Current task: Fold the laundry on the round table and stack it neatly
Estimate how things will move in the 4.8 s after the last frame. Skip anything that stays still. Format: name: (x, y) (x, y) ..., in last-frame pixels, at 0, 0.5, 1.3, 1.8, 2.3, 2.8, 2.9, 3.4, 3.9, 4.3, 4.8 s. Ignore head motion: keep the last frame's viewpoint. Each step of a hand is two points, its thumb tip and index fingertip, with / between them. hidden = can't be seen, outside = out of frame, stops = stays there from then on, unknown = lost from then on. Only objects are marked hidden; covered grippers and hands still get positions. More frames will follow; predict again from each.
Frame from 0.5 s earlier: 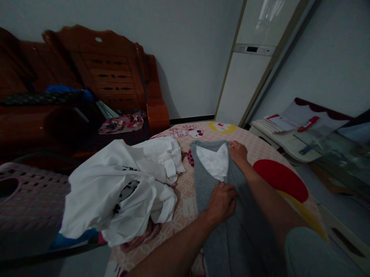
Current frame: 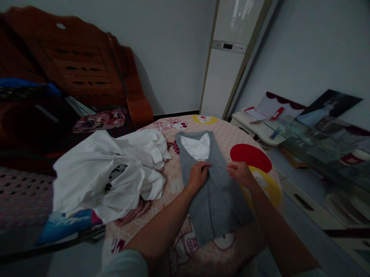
grey garment with white panel: (207, 173) (208, 174) (206, 169) (206, 171) (204, 164) (204, 163) (203, 162) (202, 160) (201, 159) (202, 162) (204, 163)
left hand: (206, 168)/(212, 166) (209, 183)/(210, 183) (211, 223)/(221, 211) (199, 211)/(212, 195) (189, 173)/(191, 167) (192, 168)/(192, 157) (190, 168)/(191, 158) (208, 180)/(211, 170) (206, 181)/(209, 170) (189, 158)/(187, 150) (180, 136)/(176, 135)
right hand: (226, 168)/(224, 169) (233, 207)/(231, 203) (240, 213)/(227, 198) (246, 199)/(238, 194) (225, 163)/(224, 158) (229, 164)/(229, 159) (226, 164)/(225, 161) (217, 168)/(213, 163) (213, 171)/(210, 164) (217, 159)/(214, 154) (213, 133)/(217, 135)

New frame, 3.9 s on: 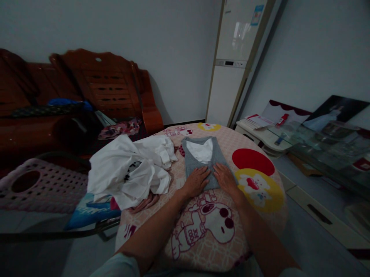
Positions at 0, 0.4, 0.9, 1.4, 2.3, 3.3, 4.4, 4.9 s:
grey garment with white panel: (203, 162) (205, 164) (207, 165) (207, 164) (211, 171) (208, 172) (213, 170) (249, 154)
left hand: (208, 181)/(211, 171) (193, 160)/(191, 153) (186, 141)/(182, 140) (186, 138)/(184, 137) (190, 172)/(191, 166) (197, 169)/(197, 161) (192, 164)/(191, 162) (235, 137)/(237, 133)
right hand: (215, 173)/(212, 167) (218, 161)/(216, 157) (216, 138)/(219, 140) (217, 133)/(219, 134) (231, 167)/(232, 162) (221, 165)/(218, 159) (229, 164)/(231, 164) unknown

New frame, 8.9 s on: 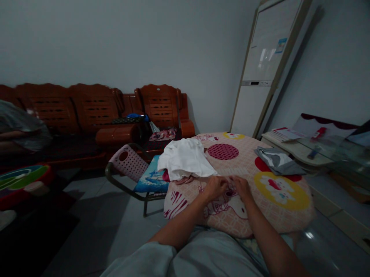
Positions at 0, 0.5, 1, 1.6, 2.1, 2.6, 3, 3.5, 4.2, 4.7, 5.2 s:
white T-shirt with black print: (188, 161) (196, 167) (221, 171) (222, 170) (217, 171) (222, 172) (222, 172) (223, 172) (224, 174) (225, 175) (222, 173)
left hand: (224, 184)/(228, 183) (234, 203)/(237, 207) (230, 195)/(235, 195) (203, 171)/(203, 168) (193, 165)/(195, 169) (191, 165)/(193, 169) (213, 176)/(211, 169) (196, 165)/(198, 170) (200, 167)/(202, 171) (224, 191)/(221, 193) (209, 173)/(213, 166)
right hand: (233, 178)/(228, 178) (227, 184)/(226, 185) (256, 178)/(255, 179) (246, 174)/(248, 173) (249, 177)/(247, 178) (260, 178)/(258, 177) (244, 176)/(246, 173) (264, 178)/(264, 176) (270, 179)/(264, 179) (256, 175)/(253, 179) (238, 179)/(240, 175)

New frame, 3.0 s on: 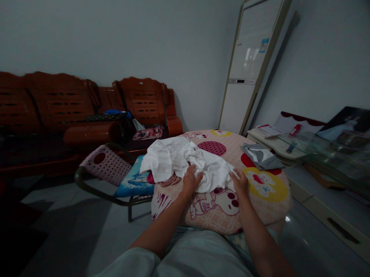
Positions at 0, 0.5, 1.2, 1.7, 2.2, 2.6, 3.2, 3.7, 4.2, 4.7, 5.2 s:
white T-shirt with black print: (209, 170) (210, 170) (212, 172) (212, 173) (210, 171) (205, 166) (208, 171) (209, 162) (226, 156) (224, 174) (217, 147)
left hand: (201, 175)/(198, 167) (183, 164)/(185, 169) (187, 166)/(190, 170) (211, 190)/(208, 191) (197, 172)/(201, 164) (210, 178)/(218, 172) (207, 172)/(208, 166) (217, 166)/(213, 168) (202, 143)/(199, 151) (197, 160)/(197, 161) (208, 143)/(201, 131)
right hand: (231, 173)/(233, 170) (249, 174)/(250, 171) (254, 174)/(249, 175) (242, 171)/(239, 175) (226, 176)/(227, 172) (214, 185)/(209, 184) (226, 173)/(230, 166) (216, 171)/(219, 162) (247, 149)/(249, 145) (236, 164)/(234, 159) (236, 145)/(241, 134)

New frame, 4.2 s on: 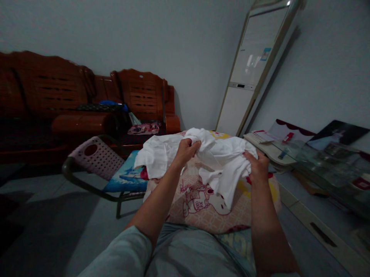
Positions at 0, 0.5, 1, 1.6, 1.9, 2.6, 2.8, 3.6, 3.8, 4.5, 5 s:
white T-shirt with black print: (223, 158) (219, 175) (214, 148) (211, 153) (212, 153) (214, 161) (214, 163) (211, 163) (210, 165) (214, 163) (214, 160)
left hand: (200, 143)/(197, 150) (194, 160)/(193, 160) (205, 144)/(199, 131) (212, 176)/(213, 175) (208, 175)/(212, 174) (206, 183)/(209, 184) (210, 181)/(213, 179) (185, 167)/(183, 170) (181, 176)/(179, 180) (200, 180)/(205, 176) (203, 179)/(208, 178)
right hand: (243, 152)/(245, 148) (232, 166)/(230, 161) (233, 147)/(238, 137) (227, 171)/(225, 170) (230, 172)/(228, 167) (243, 179)/(241, 175) (242, 177)/(241, 173) (241, 176)/(239, 174) (243, 177)/(242, 174) (234, 172)/(233, 170) (206, 163)/(203, 163)

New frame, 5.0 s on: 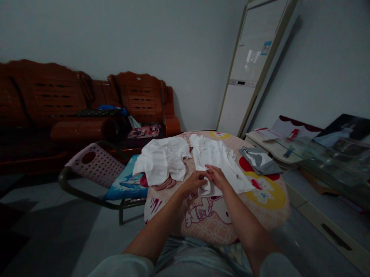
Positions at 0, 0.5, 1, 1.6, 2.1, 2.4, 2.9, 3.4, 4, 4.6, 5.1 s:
left hand: (205, 184)/(211, 182) (208, 189)/(211, 191) (209, 193)/(217, 191) (210, 185)/(215, 185) (194, 176)/(196, 172) (197, 176)/(197, 175) (201, 175)/(200, 183) (202, 179)/(201, 187) (204, 187)/(202, 192) (206, 185)/(203, 192) (204, 191)/(200, 195)
right hand: (208, 167)/(205, 166) (200, 152)/(199, 151) (201, 141)/(202, 140) (206, 156)/(203, 151) (214, 180)/(217, 184) (215, 182)/(218, 184) (219, 181)/(219, 181) (222, 183)/(221, 180) (224, 181)/(222, 178) (249, 174)/(253, 170) (250, 181)/(248, 178)

